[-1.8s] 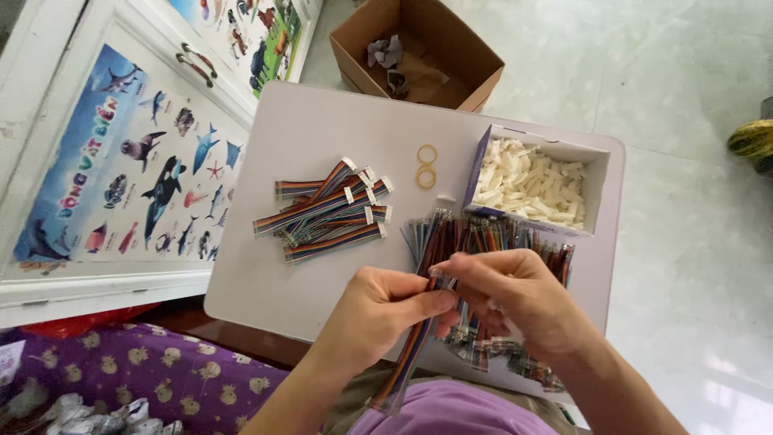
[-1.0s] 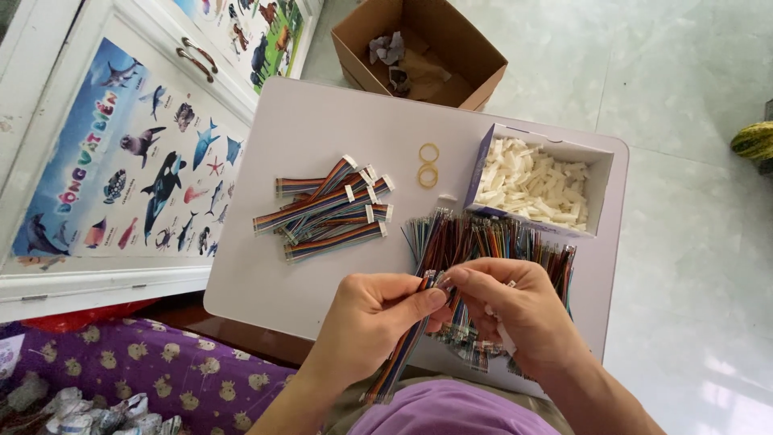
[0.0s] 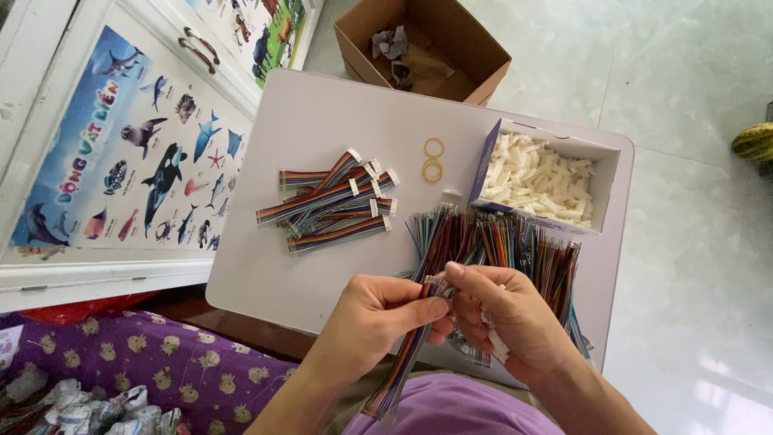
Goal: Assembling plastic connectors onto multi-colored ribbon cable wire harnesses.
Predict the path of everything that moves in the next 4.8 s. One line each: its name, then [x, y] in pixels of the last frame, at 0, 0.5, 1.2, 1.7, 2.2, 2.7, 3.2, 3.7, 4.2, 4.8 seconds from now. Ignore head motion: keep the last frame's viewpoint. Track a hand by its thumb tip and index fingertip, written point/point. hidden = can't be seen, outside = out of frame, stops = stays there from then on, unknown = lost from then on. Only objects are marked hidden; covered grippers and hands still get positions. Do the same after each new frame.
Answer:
rainbow ribbon cable: [407, 348] [407, 351] [401, 356] [379, 340] [376, 358] [363, 346] [348, 354] [338, 350] stops
handful of white plastic connectors: [495, 336] [496, 338] [484, 338] [472, 319] [471, 331] [473, 351] [478, 346] [476, 340] [460, 317] [451, 320]
white plastic connector: hidden hidden hidden hidden [429, 301] [424, 313] [424, 319] [422, 317] [414, 316] [406, 321]
left hand: [442, 303]/[447, 317] [438, 304]/[444, 318] [431, 303]/[442, 315] [413, 292]/[424, 305] [417, 318]/[428, 328] [405, 313]/[415, 322] [403, 334]/[405, 347] [397, 328]/[398, 339] [397, 326]/[399, 338] [397, 338]/[396, 349]
right hand: [458, 265]/[446, 297] [456, 270]/[430, 296] [441, 275]/[421, 300] [465, 250]/[429, 269] [446, 279]/[423, 281] [432, 313]/[419, 321] [437, 310]/[419, 314] [434, 314]/[420, 319] [422, 314]/[418, 310] [409, 322]/[414, 327]

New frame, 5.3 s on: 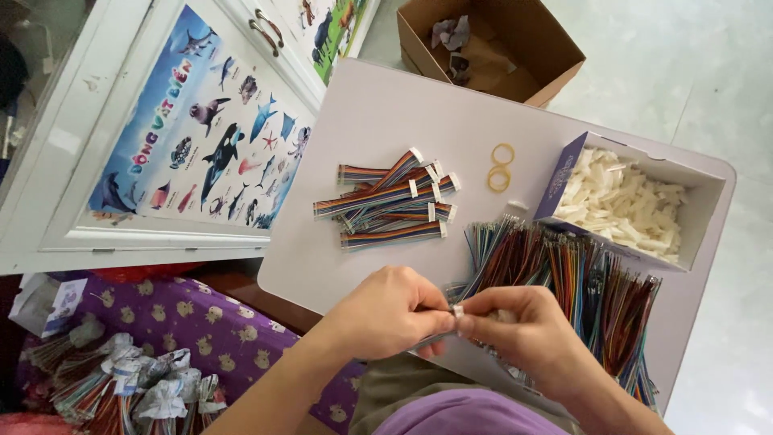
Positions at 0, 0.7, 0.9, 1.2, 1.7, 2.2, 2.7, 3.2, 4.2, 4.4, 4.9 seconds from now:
rainbow ribbon cable: [396, 335] [398, 329] [398, 331] [387, 238] [385, 210] stops
rainbow ribbon cable: hidden hidden hidden hidden hidden [500, 285] [500, 265] [467, 255] [452, 348] [452, 351] [435, 352]
handful of white plastic connectors: [505, 324] [513, 355] [511, 356] [545, 305] hidden hidden hidden hidden hidden hidden [541, 342]
left hand: [446, 328]/[439, 341] [448, 329]/[439, 341] [448, 330]/[441, 343] [437, 231]/[442, 223] [484, 329]/[483, 320] [483, 300]/[481, 292] [491, 322]/[489, 299] [490, 305]/[502, 302] [483, 298]/[491, 309] [488, 303]/[496, 314] [480, 295]/[496, 307]
right hand: [462, 323]/[462, 319] [467, 316]/[457, 315] [467, 317]/[457, 315] [521, 255]/[503, 259] [538, 306]/[531, 320] [533, 306]/[532, 305] [514, 302]/[510, 327] [494, 320]/[486, 342] [498, 266]/[472, 283] [488, 267]/[469, 274] [491, 274]/[471, 289]

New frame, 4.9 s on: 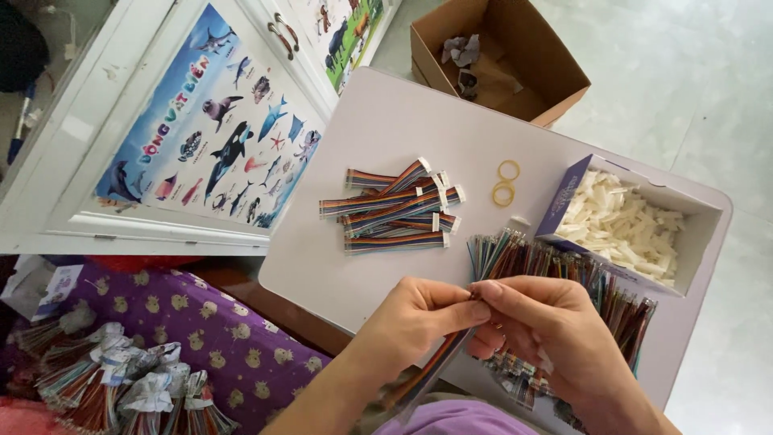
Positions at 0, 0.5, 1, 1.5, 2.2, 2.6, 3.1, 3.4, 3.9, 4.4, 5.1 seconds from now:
rainbow ribbon cable: [435, 358] [425, 357] [429, 345] [428, 358] [421, 354] [411, 355] stops
handful of white plastic connectors: [541, 355] [528, 353] [526, 349] [527, 347] [516, 347] [526, 360] [529, 365] [530, 366] [532, 376] [530, 371] [518, 337]
white plastic connector: hidden hidden hidden hidden [479, 315] [479, 330] [480, 333] stops
left hand: [483, 304]/[498, 318] [474, 303]/[488, 318] [469, 302]/[480, 309] [477, 340]/[487, 344] [465, 336]/[476, 336] [460, 337]/[463, 347] [460, 346]/[459, 358] [460, 339]/[460, 352] [455, 344]/[457, 357] [457, 345]/[456, 355] [456, 333]/[460, 346]
right hand: [495, 284]/[473, 298] [486, 285]/[465, 297] [500, 283]/[486, 317] [496, 304]/[480, 295] [489, 308]/[476, 295] [490, 320]/[467, 313] [491, 322]/[470, 318] [493, 331]/[472, 314] [487, 338]/[469, 327] [484, 324]/[468, 321] [479, 337]/[474, 330]

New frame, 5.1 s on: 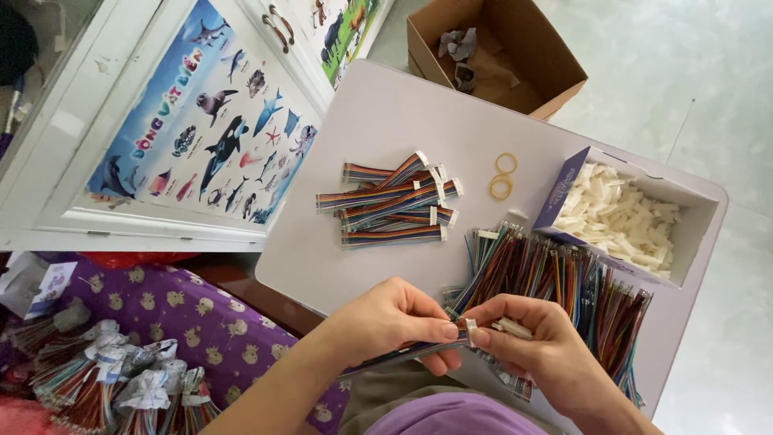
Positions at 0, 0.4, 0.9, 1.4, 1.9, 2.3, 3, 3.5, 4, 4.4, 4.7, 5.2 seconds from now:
rainbow ribbon cable: [402, 350] [413, 342] [404, 341] [391, 336] [392, 335] [393, 330] [377, 234] stops
rainbow ribbon cable: hidden hidden hidden hidden hidden hidden hidden [461, 279] [471, 274] [459, 288] [440, 311] [452, 360]
handful of white plastic connectors: [513, 331] [527, 346] [521, 346] [510, 330] [509, 333] [505, 323] [549, 321] [528, 339] [506, 358] [515, 355] [525, 351] [542, 345]
white plastic connector: [471, 330] [479, 323] [474, 326] [471, 326] [470, 326] [467, 314] [428, 231] stops
left hand: [452, 328]/[456, 341] [449, 308]/[455, 302] [451, 327]/[455, 328] [457, 329]/[454, 325] [450, 341]/[437, 347] [457, 329]/[442, 330] [461, 327]/[440, 299] [455, 303]/[431, 282] [467, 309]/[457, 320] [468, 306]/[481, 304] [431, 245]/[445, 248] [486, 317]/[496, 327]
right hand: [475, 331]/[470, 325] [485, 322]/[474, 317] [483, 324]/[468, 318] [470, 328]/[469, 322] [476, 327]/[467, 319] [471, 317]/[465, 311] [534, 268]/[510, 290] [479, 312]/[469, 317] [479, 318]/[473, 336] [466, 343]/[460, 356] [457, 385]/[462, 407] [499, 278]/[477, 297]

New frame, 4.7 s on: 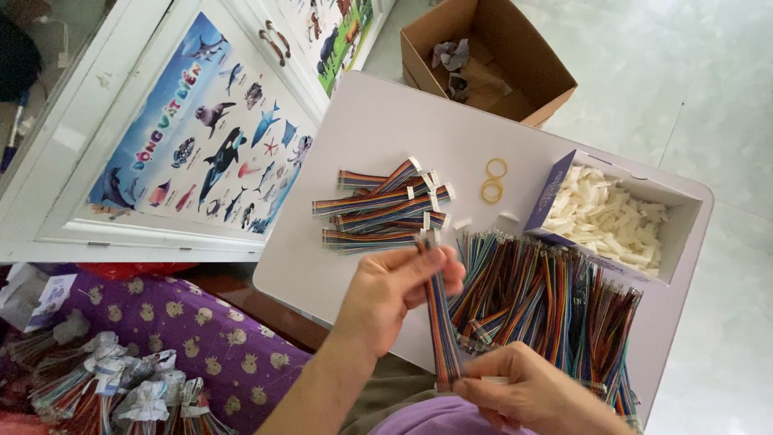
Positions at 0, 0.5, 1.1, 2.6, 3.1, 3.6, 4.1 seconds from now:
rainbow ribbon cable: [440, 314] [453, 362] [433, 350] [416, 365] [412, 363] stops
handful of white plastic connectors: [524, 354] [541, 346] [527, 338] [530, 369] [537, 369] [543, 372] [542, 355]
left hand: [430, 248]/[444, 251] [485, 318]/[494, 329] [470, 302]/[480, 314] [469, 346]/[467, 360] [472, 348]/[465, 362] [473, 349]/[466, 363] [469, 350]/[460, 360]
right hand: [457, 388]/[463, 410] [498, 280]/[476, 299] [512, 274]/[478, 284] [501, 323]/[473, 326] [503, 332]/[483, 328] [503, 335]/[483, 329] [495, 329]/[475, 329]

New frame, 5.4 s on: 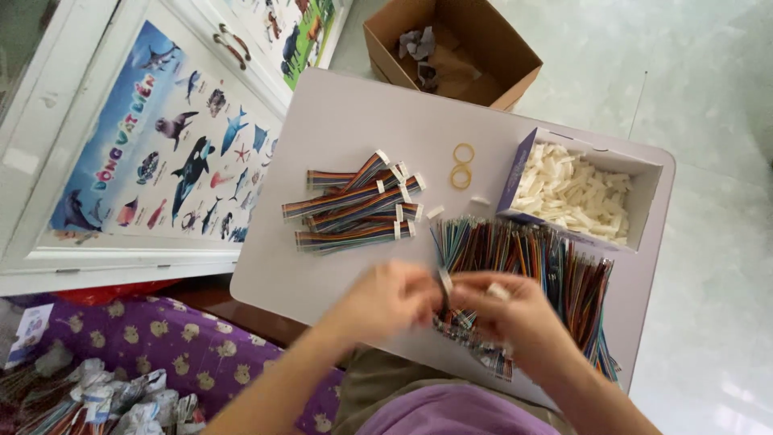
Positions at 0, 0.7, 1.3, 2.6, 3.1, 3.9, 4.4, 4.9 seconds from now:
rainbow ribbon cable: [384, 308] [333, 225] stops
rainbow ribbon cable: hidden hidden [501, 302] [430, 283] [431, 277] [429, 352] [425, 355] [403, 350]
handful of white plastic connectors: [499, 302] [553, 307] hidden hidden hidden hidden hidden [509, 327]
white plastic connector: [444, 285] [371, 191] stops
left hand: [428, 291]/[427, 296] [496, 355]/[490, 312] [487, 335]/[474, 321] [440, 312]/[457, 308] [452, 306]/[463, 306] [462, 301]/[472, 310] [462, 300]/[471, 315] [444, 313]/[454, 328]
right hand: [461, 294]/[453, 287] [536, 265]/[515, 288] [506, 336]/[509, 377] [460, 332]/[454, 346] [461, 333]/[454, 346] [469, 277]/[450, 289] [469, 280]/[454, 285] [495, 291]/[490, 288]

